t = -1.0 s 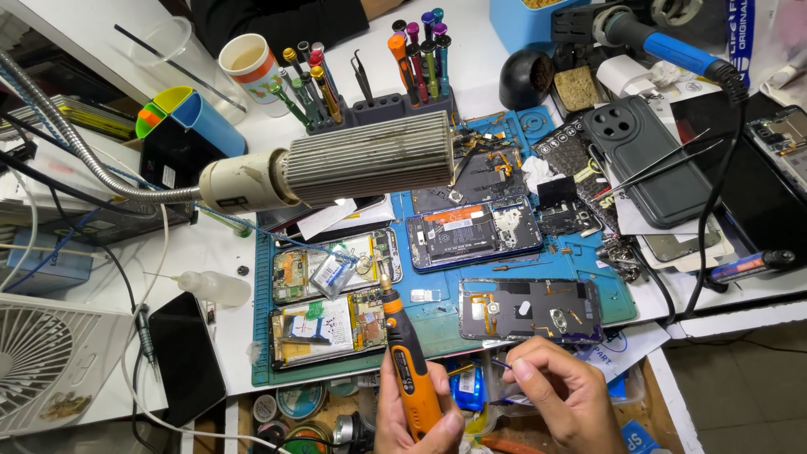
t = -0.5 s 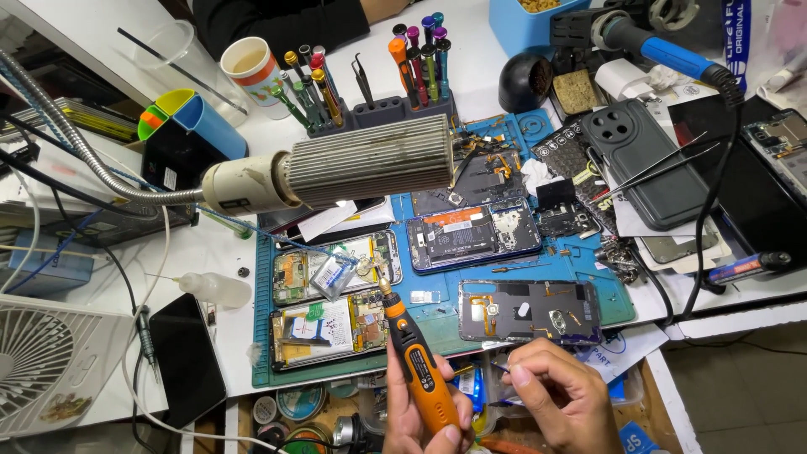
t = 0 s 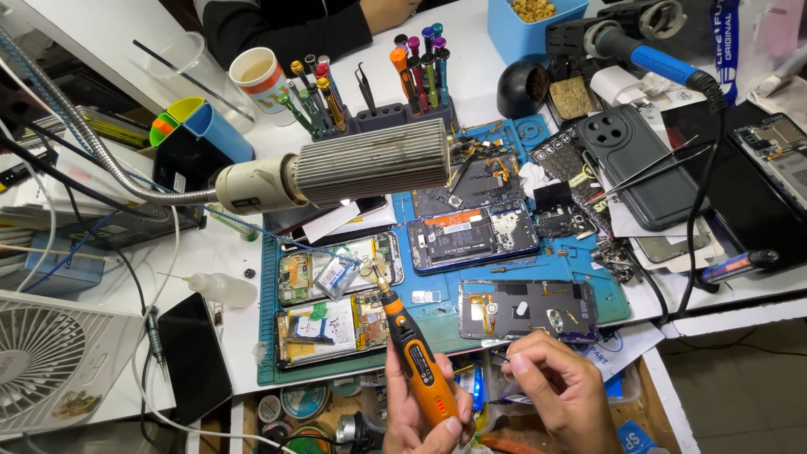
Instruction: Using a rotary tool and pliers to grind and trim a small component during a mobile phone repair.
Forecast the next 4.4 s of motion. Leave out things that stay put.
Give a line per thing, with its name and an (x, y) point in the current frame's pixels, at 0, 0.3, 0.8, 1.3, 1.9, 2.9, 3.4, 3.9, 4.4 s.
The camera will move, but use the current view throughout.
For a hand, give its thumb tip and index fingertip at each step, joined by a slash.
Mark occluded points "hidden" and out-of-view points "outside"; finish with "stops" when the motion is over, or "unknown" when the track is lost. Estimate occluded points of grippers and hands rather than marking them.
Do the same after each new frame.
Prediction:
orange and black rotary tool: (419, 366) (430, 383) (413, 378) (402, 373) (412, 380) (432, 400) (413, 401) (419, 405) (417, 406)
small thin dark component: (501, 357) (503, 353) (471, 400) (467, 400) (469, 403) (513, 366) (508, 373) (507, 381) (506, 383)
left hand: (457, 414)/(397, 329) (458, 408)/(429, 352) (458, 396)/(436, 376) (453, 393)/(429, 371) (462, 399)/(435, 373) (445, 413)/(438, 372) (426, 414)/(421, 377) (431, 418)/(427, 383) (431, 420)/(429, 389)
right hand: (517, 357)/(506, 379) (517, 354)/(507, 378) (476, 396)/(479, 413) (477, 390)/(473, 414) (480, 388)/(476, 419) (533, 362)/(524, 383) (524, 371)/(519, 391) (521, 377)/(521, 395) (519, 377)/(522, 396)

